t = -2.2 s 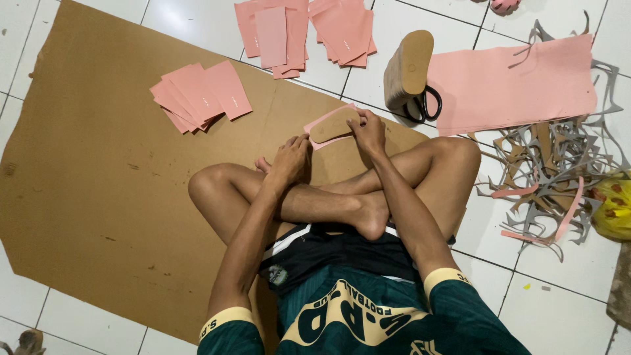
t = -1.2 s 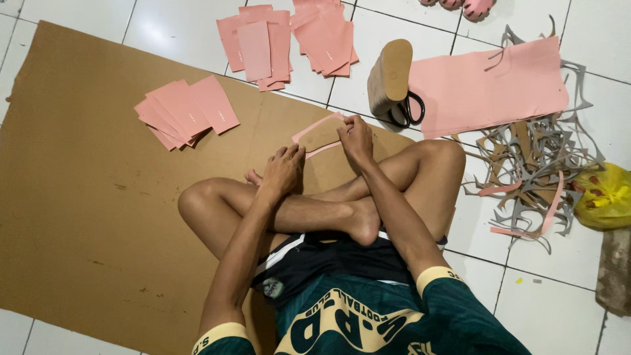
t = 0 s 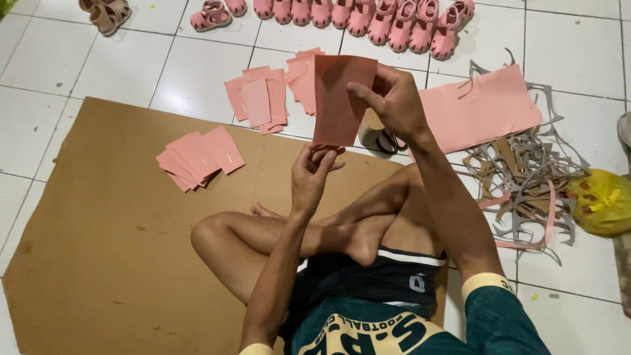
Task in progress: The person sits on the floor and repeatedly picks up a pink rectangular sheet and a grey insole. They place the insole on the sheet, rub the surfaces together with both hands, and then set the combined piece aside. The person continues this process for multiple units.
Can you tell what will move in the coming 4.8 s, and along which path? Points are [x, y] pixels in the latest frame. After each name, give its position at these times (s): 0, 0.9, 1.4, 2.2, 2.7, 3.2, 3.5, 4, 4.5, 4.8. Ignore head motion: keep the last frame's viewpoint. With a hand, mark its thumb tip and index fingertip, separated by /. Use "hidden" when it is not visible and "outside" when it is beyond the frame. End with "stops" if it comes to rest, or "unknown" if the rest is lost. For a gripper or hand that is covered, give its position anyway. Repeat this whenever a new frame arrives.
pink rectangular sheet: [341, 101] [319, 89] [305, 91] [316, 103] [319, 99] [319, 101] [322, 101] [319, 130] [313, 162] [315, 164]
left hand: [331, 153]/[332, 142] [319, 140]/[318, 131] [307, 139]/[309, 133] [315, 148]/[314, 139] [318, 147]/[317, 142] [318, 147]/[318, 139] [323, 148]/[321, 141] [297, 152]/[304, 160] [311, 204]/[305, 180] [316, 221]/[310, 190]
right hand: [351, 89]/[349, 80] [334, 69]/[330, 44] [326, 82]/[336, 50] [333, 68]/[336, 61] [336, 62]/[340, 57] [336, 62]/[340, 59] [336, 64]/[349, 55] [332, 99]/[344, 95] [298, 200]/[301, 170] [296, 203]/[299, 171]

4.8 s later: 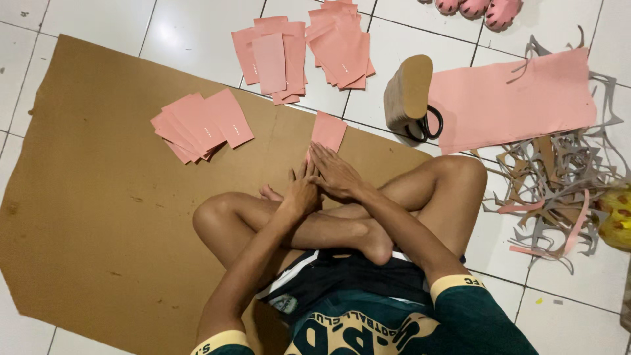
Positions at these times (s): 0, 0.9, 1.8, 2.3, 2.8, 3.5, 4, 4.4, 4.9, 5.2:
pink rectangular sheet: [326, 136] [321, 137] [316, 141] [308, 138] [320, 135] [334, 135] [348, 139] [331, 158] [339, 124] [320, 103]
left hand: [321, 196]/[318, 163] [321, 149]/[319, 125] [308, 164]/[302, 138] [311, 154]/[290, 129] [309, 156]/[272, 136] [325, 159]/[310, 130] [327, 156]/[321, 153] [326, 149]/[314, 140] [310, 145]/[324, 143] [318, 148]/[321, 144]
right hand: [304, 180]/[309, 144] [367, 131]/[366, 114] [281, 157]/[289, 124] [337, 160]/[366, 128] [318, 174]/[327, 135] [331, 153]/[346, 119] [341, 150]/[356, 127] [338, 151]/[338, 147] [356, 126]/[352, 123] [356, 129]/[346, 114]

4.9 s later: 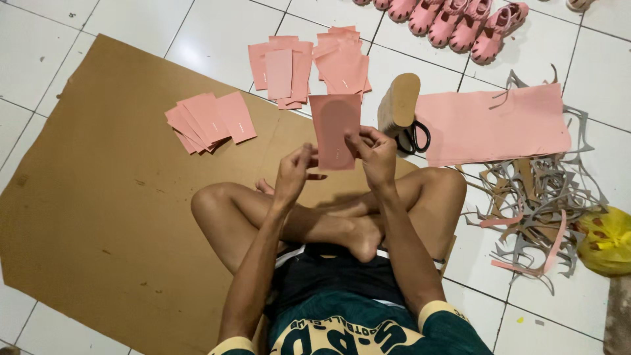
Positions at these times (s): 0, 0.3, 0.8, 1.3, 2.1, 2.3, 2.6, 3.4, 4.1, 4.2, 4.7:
pink rectangular sheet: [336, 131] [320, 108] [302, 120] [320, 163] [333, 177] [339, 179] [336, 181] [345, 171] [348, 157] stops
left hand: [308, 147]/[321, 149] [314, 149]/[318, 147] [308, 148]/[302, 134] [317, 163]/[306, 140] [327, 179]/[324, 176] [328, 180]/[324, 175] [326, 178]/[324, 172] [319, 172]/[322, 176] [322, 171]/[327, 171] [320, 170]/[326, 171] [321, 168]/[322, 170]
right hand: [351, 133]/[349, 132] [351, 133]/[343, 121] [334, 149]/[334, 135] [347, 139]/[344, 131] [340, 162]/[346, 135] [342, 164]/[345, 137] [348, 161]/[350, 135] [352, 159]/[366, 122] [343, 161]/[358, 134] [344, 163]/[358, 132] [345, 162]/[353, 130]

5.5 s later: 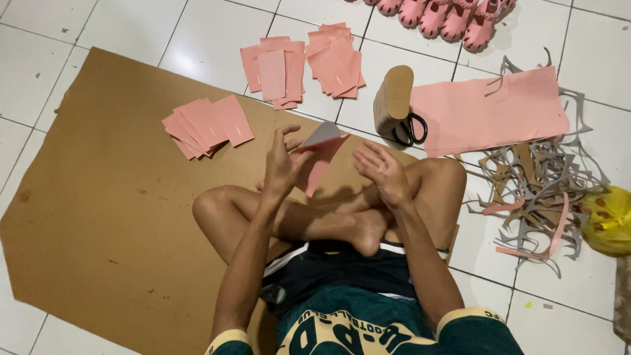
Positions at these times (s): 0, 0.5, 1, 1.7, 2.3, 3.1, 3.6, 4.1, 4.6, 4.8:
pink rectangular sheet: [317, 163] [318, 153] [317, 162] [312, 145] [322, 139] [318, 143] [326, 150] [323, 149] hidden hidden
left hand: [312, 150]/[294, 126] [317, 191]/[313, 164] [321, 211]/[313, 172] [323, 182]/[313, 151] [320, 167]/[307, 141] [332, 207]/[326, 173] [333, 171]/[312, 153] [320, 168]/[305, 150] [241, 172]/[224, 184] [266, 179]/[256, 196]
right hand: [360, 167]/[363, 142] [296, 184]/[302, 156] [308, 166]/[313, 139] [308, 165]/[309, 142] [327, 159]/[335, 137] [297, 164]/[300, 135] [338, 139]/[343, 133] [330, 156]/[333, 151] [332, 153]/[334, 157] [355, 163]/[370, 167]

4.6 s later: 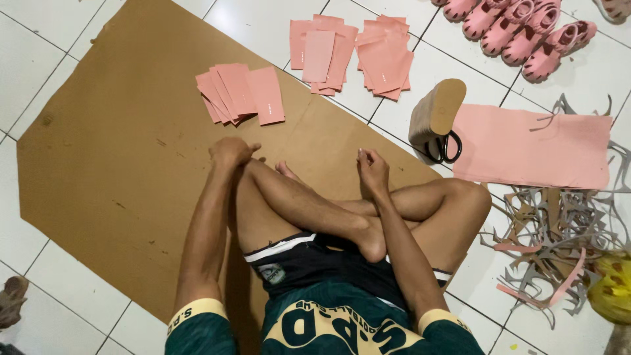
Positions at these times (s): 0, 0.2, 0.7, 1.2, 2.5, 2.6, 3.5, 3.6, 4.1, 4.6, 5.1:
pink rectangular sheet: hidden hidden hidden hidden [378, 63] [378, 63] [362, 73] [357, 86] [377, 151] [386, 153] [368, 149]
left hand: [261, 145]/[240, 152] [283, 158]/[270, 172] [314, 141]/[319, 142] [240, 163]/[245, 162] [356, 145]/[349, 137] [361, 127]/[354, 114] [349, 87]/[350, 80] [343, 92]/[346, 83] [347, 164]/[351, 157] [356, 160]/[363, 159] [347, 161]/[355, 153]
right hand: [356, 148]/[356, 152] [375, 163]/[390, 170] [394, 157]/[389, 153] [336, 185]/[338, 164] [470, 194]/[484, 189] [447, 170]/[457, 163] [356, 174]/[361, 168] [359, 167]/[364, 161] [379, 154]/[378, 151] [400, 151]/[405, 143] [408, 149]/[418, 143]

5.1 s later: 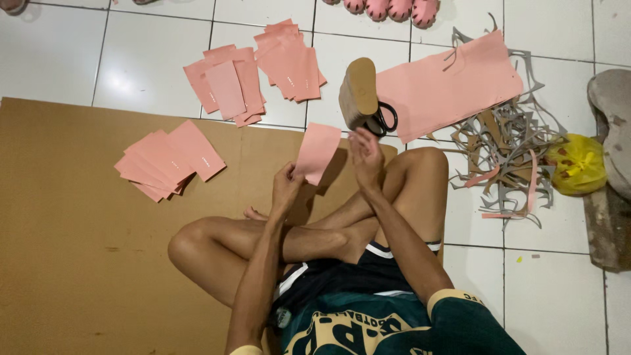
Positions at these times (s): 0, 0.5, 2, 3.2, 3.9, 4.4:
pink rectangular sheet: [317, 153] [300, 156] [298, 157] [303, 152] stops
grey and tan insole: [363, 86] [368, 83] [360, 150] [364, 146] [359, 151] [324, 188]
left hand: [304, 172]/[308, 161] [281, 167]/[270, 153] [337, 173]/[344, 164] [290, 171]/[281, 159] [279, 154]/[285, 139] [286, 160]/[277, 147]
right hand: [353, 136]/[358, 126] [354, 103]/[380, 75] [395, 127]/[377, 120] [374, 139]/[372, 133] [367, 144]/[369, 137] [319, 172]/[314, 164]

